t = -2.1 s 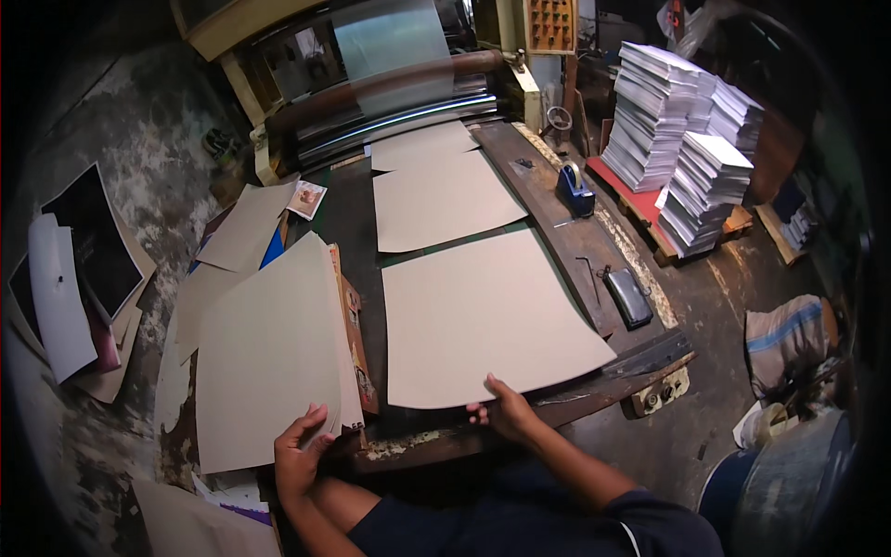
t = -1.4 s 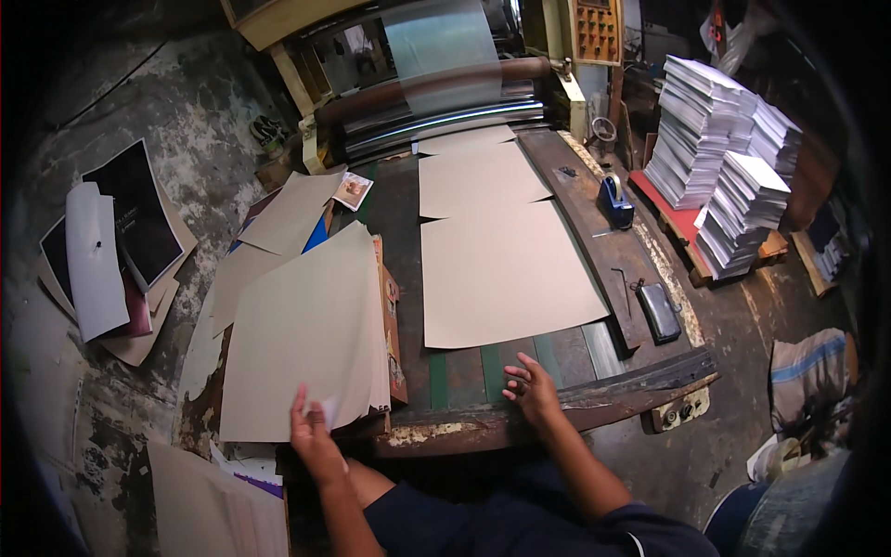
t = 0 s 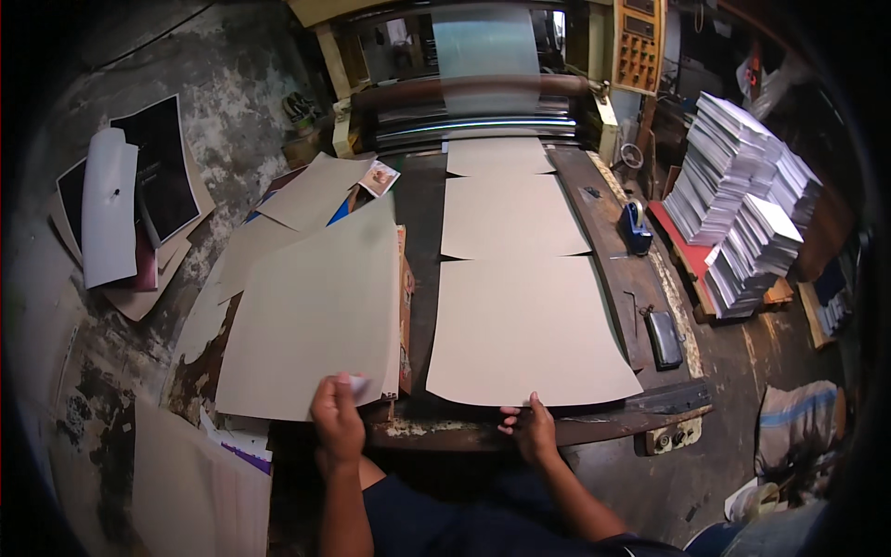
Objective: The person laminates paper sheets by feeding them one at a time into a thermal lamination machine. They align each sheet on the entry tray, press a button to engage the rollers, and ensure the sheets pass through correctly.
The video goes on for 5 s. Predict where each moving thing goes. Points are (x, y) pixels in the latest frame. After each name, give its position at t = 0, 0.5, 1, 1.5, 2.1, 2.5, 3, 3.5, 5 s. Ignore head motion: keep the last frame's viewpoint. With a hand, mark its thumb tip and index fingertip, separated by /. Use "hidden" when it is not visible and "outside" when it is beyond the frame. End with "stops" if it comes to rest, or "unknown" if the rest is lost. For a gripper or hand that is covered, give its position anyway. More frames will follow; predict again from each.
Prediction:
beige paper sheet: (523, 330) (510, 260) (510, 260) (510, 260) (510, 260) (510, 260) hidden hidden hidden
beige paper sheet: (309, 313) (508, 353) (515, 371) (528, 393) (529, 347) (528, 196) stops
beige paper sheet: hidden (313, 319) (319, 323) (329, 318) (334, 316) (368, 313) (529, 308) (568, 389) (485, 227)
left hand: (342, 376)/(356, 383) (422, 441)/(406, 420) (367, 378)/(351, 369) (366, 396)/(353, 377) (343, 384)/(349, 394) (281, 382)/(287, 369) (402, 409)/(408, 410) (402, 455)/(415, 461) (427, 390)/(424, 374)
right hand: (538, 392)/(520, 401) (550, 415)/(539, 420) (545, 442)/(535, 451) (542, 472)/(526, 479) (546, 428)/(533, 433) (600, 401)/(604, 387) (661, 352)/(683, 358) (651, 369)/(657, 357) (651, 369)/(660, 353)

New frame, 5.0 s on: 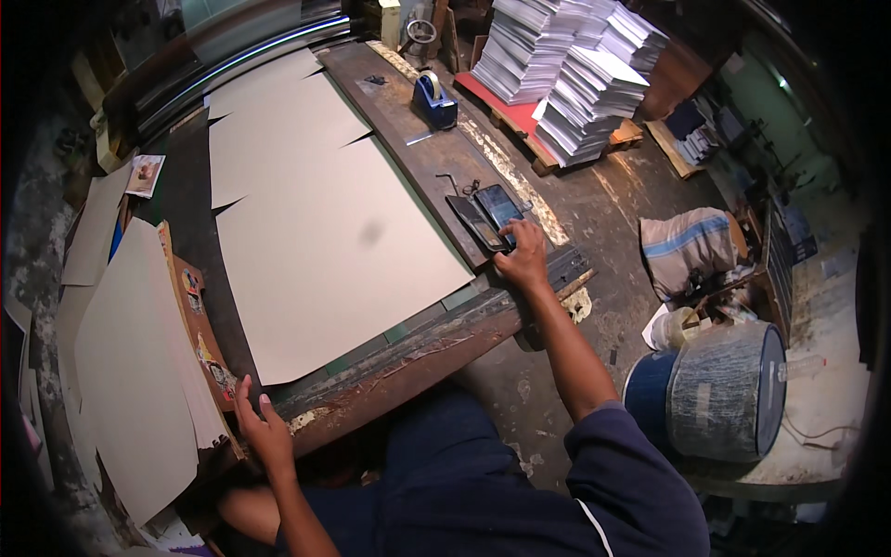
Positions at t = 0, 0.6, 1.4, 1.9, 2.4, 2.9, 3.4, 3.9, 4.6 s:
beige paper sheet: (139, 369) (139, 369) (112, 401) (276, 313) (287, 268) (199, 205) (199, 205) (199, 205) hidden
beige paper sheet: hidden hidden hidden (111, 409) (111, 409) (100, 413) (317, 341) (312, 334) (100, 288)
beige paper sheet: hidden hidden hidden hidden hidden hidden (108, 410) (112, 409) (187, 387)
left hand: (260, 396)/(247, 381) (239, 465)/(171, 415) (145, 467)/(155, 448) (254, 457)/(168, 401) (211, 461)/(200, 430) (192, 471)/(208, 467) (233, 476)/(192, 439) (178, 447)/(196, 447) (287, 490)/(288, 482)
right hand: (501, 251)/(506, 231) (511, 231)/(533, 214) (444, 237)/(452, 220) (349, 363)/(349, 374) (335, 310)/(333, 321) (320, 286)/(310, 297) (381, 389)/(377, 404) (390, 376)/(378, 393) (411, 338)/(369, 345)

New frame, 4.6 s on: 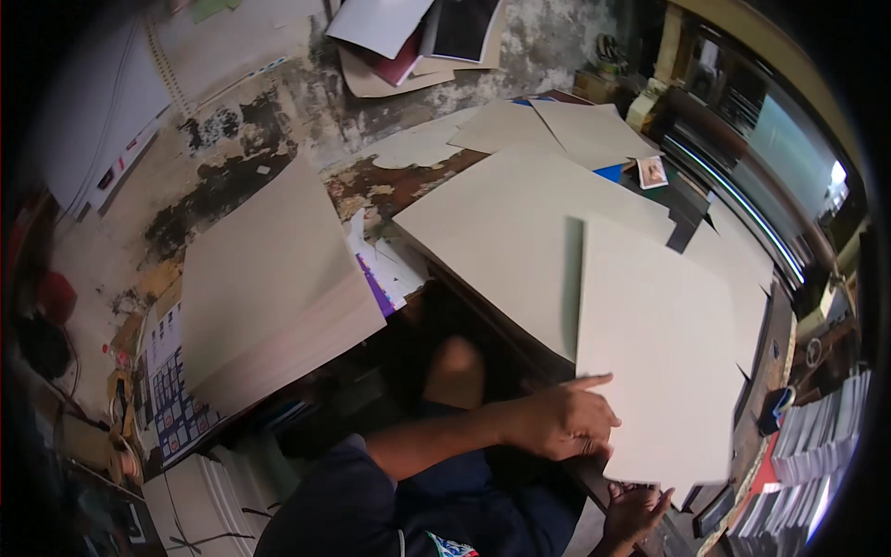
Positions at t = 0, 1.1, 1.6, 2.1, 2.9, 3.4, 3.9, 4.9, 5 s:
beige paper sheet: (654, 348) (649, 464) (669, 425) (730, 340) stops
beige paper sheet: (508, 230) (508, 230) (508, 230) (590, 287) (630, 436) (622, 446) (652, 438) (748, 323) (748, 323)
left hand: (603, 448)/(602, 445) (576, 344)/(573, 338) (568, 353)/(571, 340) (597, 409)/(589, 408) (569, 358)/(579, 319) (580, 340)/(580, 314) (552, 334)/(545, 319) (536, 314)/(527, 315) (536, 310)/(525, 313)
right hand: (672, 489)/(656, 461) (565, 518)/(543, 513) (615, 481)/(597, 473) (639, 489)/(632, 471) (600, 499)/(582, 496) (584, 508)/(565, 502) (603, 491)/(584, 483) (646, 424)/(643, 421) (648, 430)/(646, 426)

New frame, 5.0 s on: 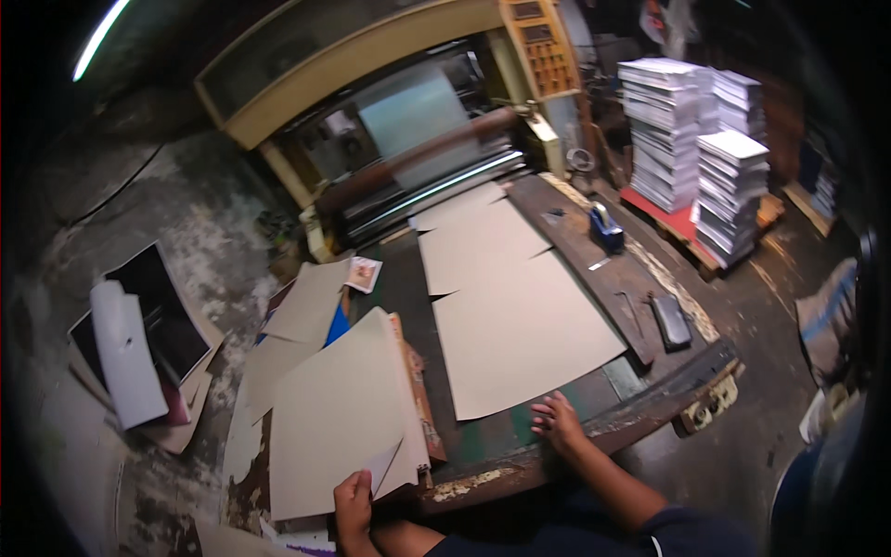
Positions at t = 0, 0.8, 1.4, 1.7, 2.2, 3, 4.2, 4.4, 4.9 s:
beige paper sheet: (337, 421) (483, 393) (504, 401) (514, 369) (419, 253) (419, 253) (419, 253) (419, 253) hidden
beige paper sheet: hidden (344, 430) (344, 430) (341, 422) (355, 406) (536, 426) (501, 363) stops
beige paper sheet: hidden hidden hidden hidden hidden (336, 423) (319, 423) (354, 417) (510, 416)
left hand: (374, 474)/(378, 480) (441, 489)/(418, 464) (405, 483)/(395, 469) (376, 468)/(382, 466) (366, 477)/(383, 475) (419, 489)/(394, 464) (335, 472)/(354, 461) (395, 474)/(408, 475) (453, 500)/(440, 481)
right hand: (547, 399)/(549, 395) (566, 428)/(561, 430) (569, 443)/(558, 456) (560, 410)/(549, 420) (549, 411)/(539, 408) (573, 481)/(565, 496) (584, 429)/(580, 419) (576, 430)/(563, 426) (570, 456)/(562, 461)

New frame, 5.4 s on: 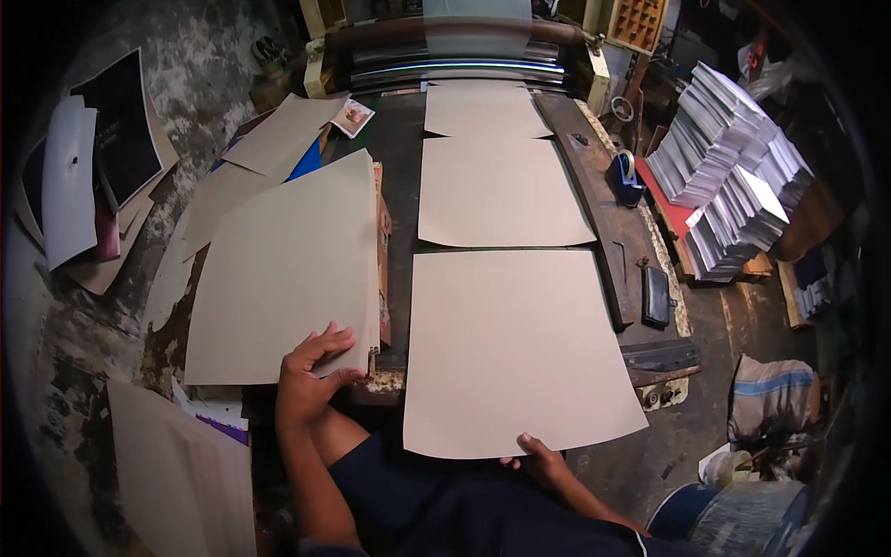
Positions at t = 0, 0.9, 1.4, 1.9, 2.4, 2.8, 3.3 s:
beige paper sheet: (515, 351) (507, 268) (509, 190) stops
beige paper sheet: (285, 276) (261, 278) (477, 299) (515, 360) (513, 342) (520, 310) (515, 264)
left hand: (365, 377)/(349, 342) (286, 334)/(309, 332) (410, 410)/(404, 395) (361, 380)/(341, 347) (314, 336)/(324, 332) (311, 341)/(313, 341) (290, 350)/(297, 336)
right hand: (523, 432)/(507, 436) (547, 354)/(531, 351) (540, 371)/(530, 367) (537, 436)/(521, 441) (540, 422)/(520, 425) (539, 383)/(517, 386) (545, 374)/(539, 361)

